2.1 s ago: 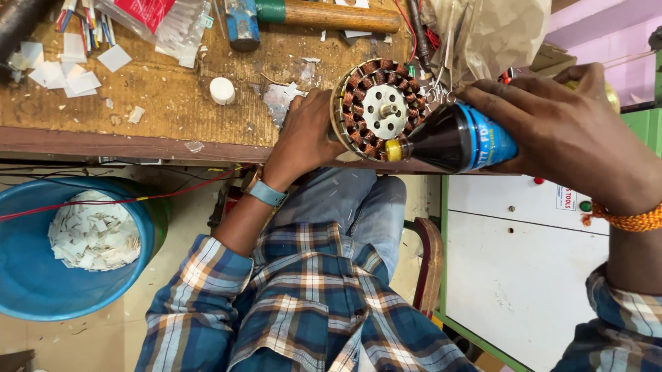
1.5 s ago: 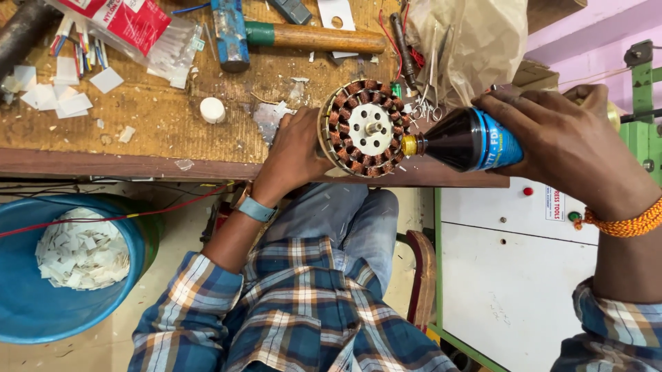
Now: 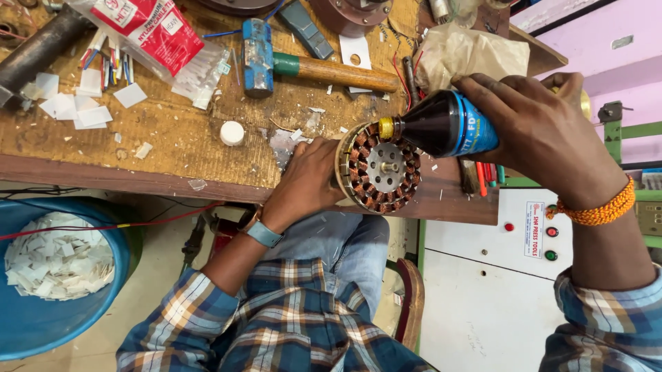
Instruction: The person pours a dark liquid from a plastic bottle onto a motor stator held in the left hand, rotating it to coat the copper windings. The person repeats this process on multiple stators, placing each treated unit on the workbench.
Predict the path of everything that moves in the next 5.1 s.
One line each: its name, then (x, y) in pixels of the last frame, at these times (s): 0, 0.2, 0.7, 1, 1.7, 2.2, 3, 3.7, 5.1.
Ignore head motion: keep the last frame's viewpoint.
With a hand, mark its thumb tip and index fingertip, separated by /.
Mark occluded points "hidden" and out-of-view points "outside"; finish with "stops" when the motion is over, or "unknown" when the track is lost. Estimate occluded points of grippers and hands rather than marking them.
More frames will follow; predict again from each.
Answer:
plastic bottle with blue label: (474, 121) (466, 126) (459, 155) (460, 170) (477, 205) (498, 209) (502, 165) (493, 127) (455, 135)
left hand: (348, 199)/(346, 148) (349, 199)/(348, 151) (349, 201)/(348, 150) (347, 201)/(348, 148) (349, 200)/(346, 148) (343, 198)/(341, 150) (333, 199)/(336, 153) (338, 200)/(341, 149) (346, 200)/(345, 147)
right hand: (475, 158)/(462, 77) (470, 161)/(452, 83) (471, 199)/(441, 113) (475, 218)/(442, 127) (480, 247)/(467, 165) (493, 247)/(490, 169) (498, 197)/(495, 130) (488, 159)/(484, 89) (473, 160)/(433, 84)

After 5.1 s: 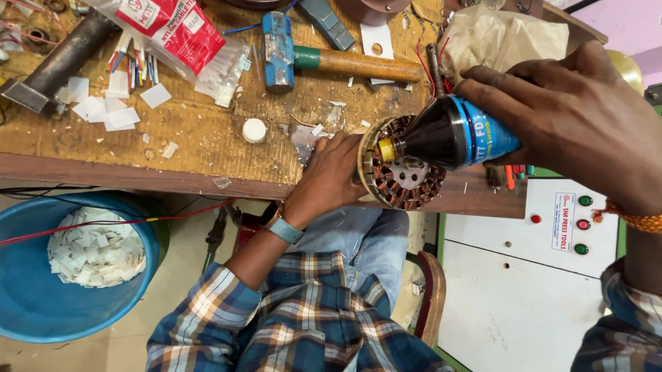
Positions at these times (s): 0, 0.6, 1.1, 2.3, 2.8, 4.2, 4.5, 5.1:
plastic bottle with blue label: (486, 128) (487, 155) (494, 183) (510, 207) (520, 205) (506, 199) (500, 208) (493, 176)
left hand: (369, 193)/(368, 140) (376, 193)/(372, 139) (372, 193)/(370, 141) (374, 194)/(368, 141) (372, 193)/(366, 140) (376, 192)/(371, 137) (366, 193)/(362, 145) (325, 128)/(310, 126)
right hand: (505, 153)/(464, 75) (492, 197)/(463, 106) (487, 235)/(477, 137) (513, 254)/(500, 162) (522, 255)/(509, 165) (511, 253)/(486, 156) (499, 255)/(498, 171) (490, 188)/(523, 179)

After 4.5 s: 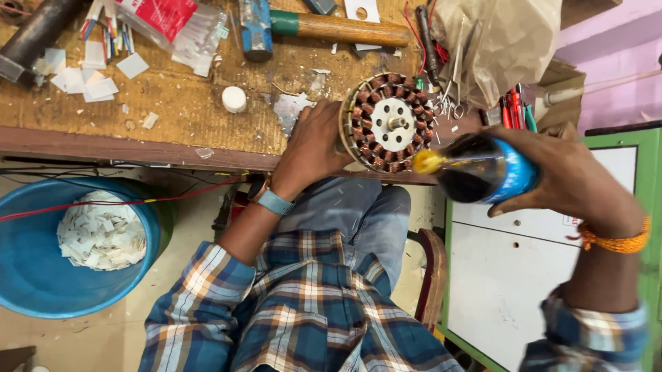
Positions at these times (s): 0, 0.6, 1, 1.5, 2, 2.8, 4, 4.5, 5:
plastic bottle with blue label: (494, 168) (495, 145) (493, 143) (494, 149) (502, 135) (511, 138) (511, 142) (518, 139) (522, 129)
left hand: (357, 162)/(350, 111) (300, 84)/(283, 81) (344, 80)/(316, 77) (351, 91)/(330, 81) (399, 101)/(392, 78) (307, 132)/(295, 126) (256, 239)/(234, 207) stops
right hand: (495, 218)/(491, 129) (492, 157)/(528, 147) (483, 147)/(514, 128) (481, 159)/(517, 136) (468, 140)/(518, 149) (471, 150)/(538, 145) (488, 161)/(505, 134) (490, 153)/(509, 131) (496, 143)/(515, 116)

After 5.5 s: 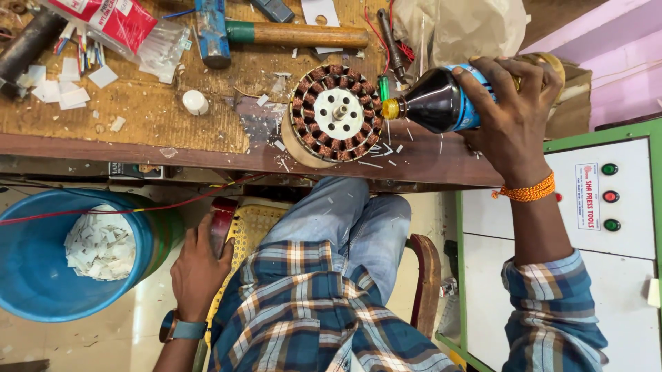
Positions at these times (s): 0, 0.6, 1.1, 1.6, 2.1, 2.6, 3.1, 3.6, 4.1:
plastic bottle with blue label: (471, 95) (461, 69) (436, 34) (393, 10) (404, 20) (480, 129) (487, 115) (474, 109) (474, 109)
left hand: (231, 242)/(209, 212) (231, 239)/(209, 208) (232, 240)/(209, 205) (231, 240)/(208, 205) (230, 240)/(209, 208) (232, 232)/(202, 208) (236, 218)/(232, 208) (214, 259)/(185, 247) (200, 229)/(176, 228)
right hand: (472, 124)/(461, 78) (447, 102)/(447, 52) (426, 77)/(426, 15) (398, 63)/(370, 2) (404, 65)/outside (449, 157)/(488, 104) (451, 128)/(516, 114) (430, 253)/(449, 246) (397, 223)/(411, 217)

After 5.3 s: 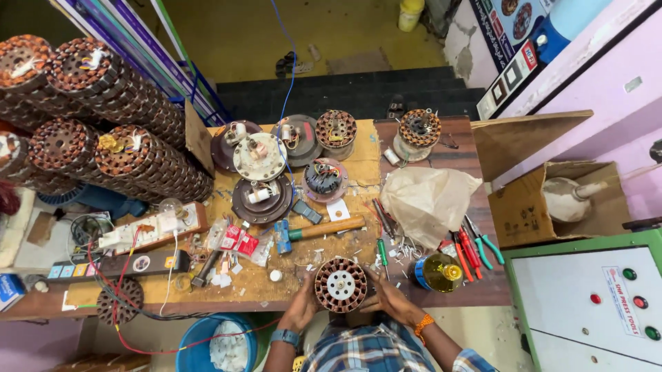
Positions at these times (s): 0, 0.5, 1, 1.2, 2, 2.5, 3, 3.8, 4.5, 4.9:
copper-wound stator with white centre on holder: (340, 285) (356, 271) (378, 181) (373, 174) (360, 173) (376, 158) (374, 137) (373, 125) (370, 139) (370, 139)
crumpled beige plastic bag: (428, 202) (428, 202) (428, 202) (428, 202) (428, 202) (434, 222) (437, 222) stops
left hand: (307, 267)/(319, 263) (330, 252)/(341, 245) (351, 177)/(356, 167) (348, 170)/(352, 162) (346, 172)/(345, 161) (362, 154)/(367, 145) (364, 134)/(360, 126) (370, 128)/(360, 127) (360, 183)/(357, 184) (322, 306)/(326, 306)
right hand: (378, 268)/(362, 261) (393, 265)/(377, 258) (519, 346)/(508, 329) (601, 363)/(585, 350) (388, 160)/(376, 131) (416, 187)/(409, 182) (415, 188)/(410, 182) (461, 156)/(455, 151) (462, 129)/(461, 122) (431, 111)/(426, 110)

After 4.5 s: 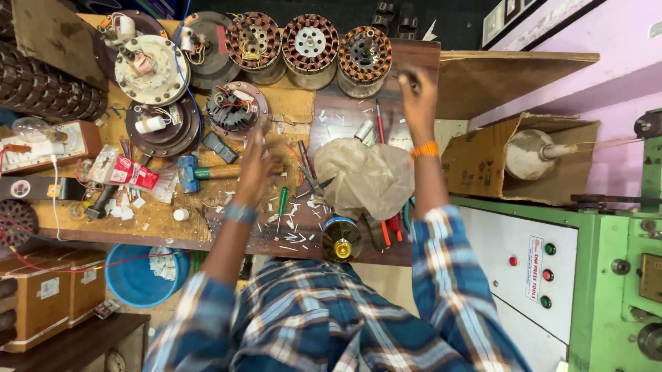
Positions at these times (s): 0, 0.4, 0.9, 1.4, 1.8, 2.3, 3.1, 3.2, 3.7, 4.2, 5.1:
plastic bottle with blue label: (340, 239) (340, 239) (340, 239) (340, 239) (340, 239) (340, 239) (333, 247) (334, 244) (332, 243) (330, 251) (334, 244)
orange-wound stator with dark centre on holder: (364, 56) (368, 59) (327, 144) (276, 248) (225, 248) (215, 254) stops
white bottle cap: (181, 215) (181, 215) (181, 215) (181, 215) (181, 215) (181, 215) (167, 197) (172, 198) (331, 235) hidden hidden
left hand: (256, 127)/(265, 123) (223, 250)/(230, 248) (247, 240)/(248, 231) (199, 239)/(201, 231) (154, 255)/(161, 250) (157, 234)/(155, 215) (147, 205)/(155, 194) (159, 213)/(157, 197) (322, 256)/(329, 234) (317, 254)/(335, 245) (335, 243)/(342, 236)
right hand: (397, 69)/(400, 58) (365, 35)/(368, 30) unknown

